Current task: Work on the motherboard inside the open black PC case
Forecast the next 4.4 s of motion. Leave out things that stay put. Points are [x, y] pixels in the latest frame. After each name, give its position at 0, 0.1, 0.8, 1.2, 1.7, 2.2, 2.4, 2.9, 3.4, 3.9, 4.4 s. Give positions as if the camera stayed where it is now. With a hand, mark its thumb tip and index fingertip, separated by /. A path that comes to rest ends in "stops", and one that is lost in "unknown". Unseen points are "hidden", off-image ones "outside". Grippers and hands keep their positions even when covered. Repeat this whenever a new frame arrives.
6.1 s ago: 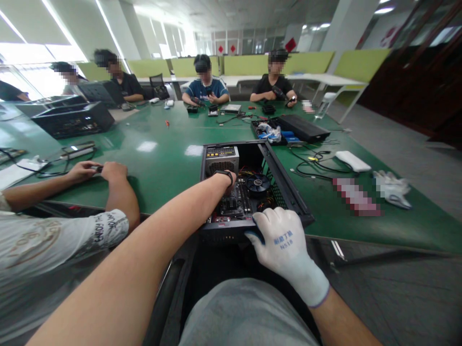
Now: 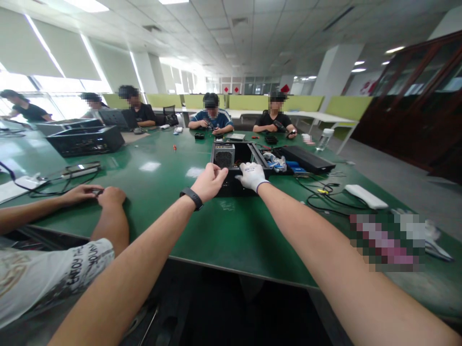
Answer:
open black PC case: [238, 171] [238, 171] [247, 191] [255, 219] [261, 235] stops
left hand: [227, 169]/[221, 173] [226, 172]/[220, 173] [245, 181]/[240, 174] [243, 211]/[240, 205] [247, 234]/[239, 222] [240, 234]/[236, 222] [238, 236]/[237, 222] [234, 236]/[234, 221] [235, 234]/[233, 220] [239, 234]/[235, 220] [235, 235]/[233, 220]

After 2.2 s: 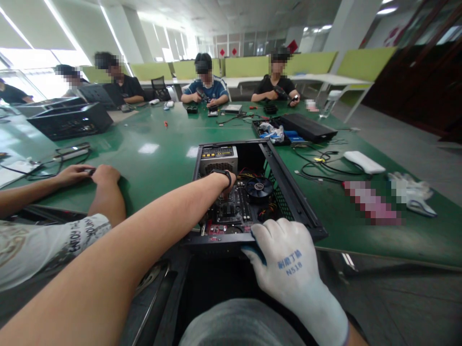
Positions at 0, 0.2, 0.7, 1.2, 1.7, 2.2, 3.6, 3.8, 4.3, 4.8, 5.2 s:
open black PC case: [247, 198] [247, 198] [247, 198] [246, 198] [247, 198] [246, 198] [247, 198] [247, 198] [247, 198] [244, 195] [235, 162]
left hand: [231, 203]/[228, 192] [229, 205]/[229, 192] [225, 204]/[226, 192] [226, 203]/[225, 191] [230, 202]/[227, 190] [226, 203]/[225, 191] [224, 204]/[227, 194] [225, 203]/[226, 193] [227, 202]/[226, 193] [246, 171]/[238, 176] [225, 135]/[222, 142]
right hand: [249, 247]/[255, 237] [250, 247]/[256, 237] [250, 246]/[256, 236] [249, 247]/[255, 237] [250, 247]/[256, 236] [250, 246]/[256, 236] [250, 245]/[255, 235] [249, 246]/[255, 235] [250, 245]/[256, 235] [246, 235]/[258, 229] [233, 173]/[244, 166]

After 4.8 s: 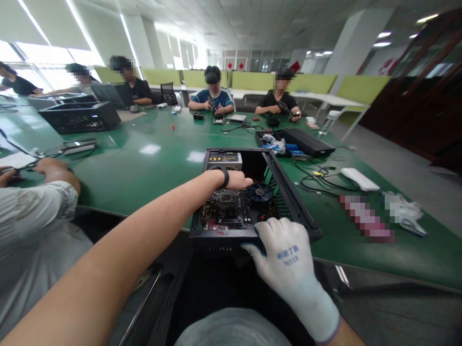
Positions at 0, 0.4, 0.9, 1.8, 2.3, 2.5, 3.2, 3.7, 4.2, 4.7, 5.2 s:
open black PC case: [248, 201] [239, 169] [231, 146] [243, 192] [248, 205] stops
left hand: [250, 178]/[241, 182] [234, 143]/[230, 150] [218, 147]/[216, 149] [234, 187]/[235, 177] [231, 209]/[230, 197] [227, 211]/[228, 199] [229, 210]/[228, 198] [228, 210]/[227, 197] stops
right hand: [248, 240]/[260, 234] [237, 180]/[248, 173] [237, 154]/[240, 147] [244, 226]/[252, 217] [249, 253]/[255, 242] stops

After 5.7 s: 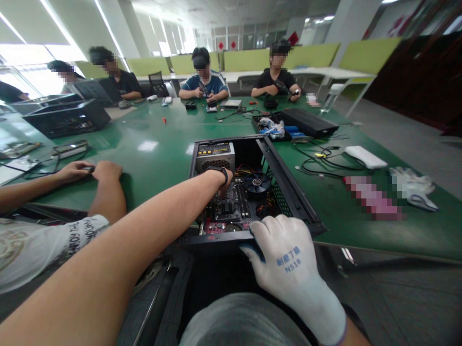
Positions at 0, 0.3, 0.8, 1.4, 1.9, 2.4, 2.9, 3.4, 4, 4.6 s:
open black PC case: [245, 195] [246, 195] [245, 195] [245, 195] [243, 195] [231, 159] [223, 133] [232, 151] [242, 194] [244, 193]
left hand: [224, 201]/[225, 188] [223, 201]/[224, 188] [226, 201]/[225, 188] [226, 199]/[224, 189] [240, 182]/[232, 180] [214, 122]/[213, 135] [205, 132]/[201, 139] [219, 142]/[213, 135] [229, 196]/[228, 183] [226, 199]/[226, 183]
right hand: [248, 244]/[254, 234] [248, 244]/[253, 233] [248, 244]/[254, 234] [248, 244]/[253, 234] [247, 241]/[255, 234] [231, 172]/[239, 163] [228, 142]/[231, 134] [229, 164]/[237, 156] [246, 239]/[251, 228] [247, 241]/[251, 228]

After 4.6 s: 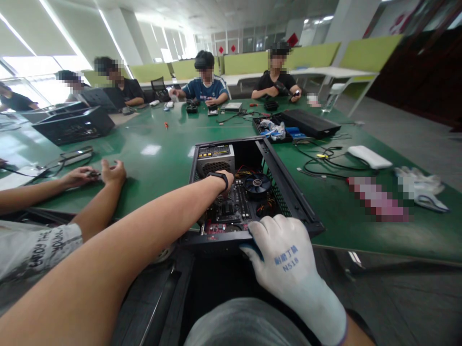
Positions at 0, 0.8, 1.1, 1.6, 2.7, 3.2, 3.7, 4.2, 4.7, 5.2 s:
open black PC case: [245, 196] [245, 196] [245, 197] [245, 197] [245, 197] [244, 197] [244, 196] [238, 179] [227, 138] [228, 143]
left hand: [228, 203]/[228, 186] [222, 202]/[225, 188] [222, 202]/[226, 187] [222, 203]/[225, 189] [221, 202]/[225, 189] [227, 202]/[227, 192] [234, 195]/[229, 188] [231, 138]/[225, 148] [207, 132]/[203, 141] [204, 140]/[202, 142]
right hand: [248, 245]/[252, 232] [247, 245]/[252, 233] [248, 245]/[252, 233] [248, 245]/[253, 233] [248, 244]/[253, 232] [248, 245]/[253, 233] [244, 245]/[253, 233] [238, 201]/[250, 193] [231, 145]/[234, 137] [229, 154]/[235, 146]

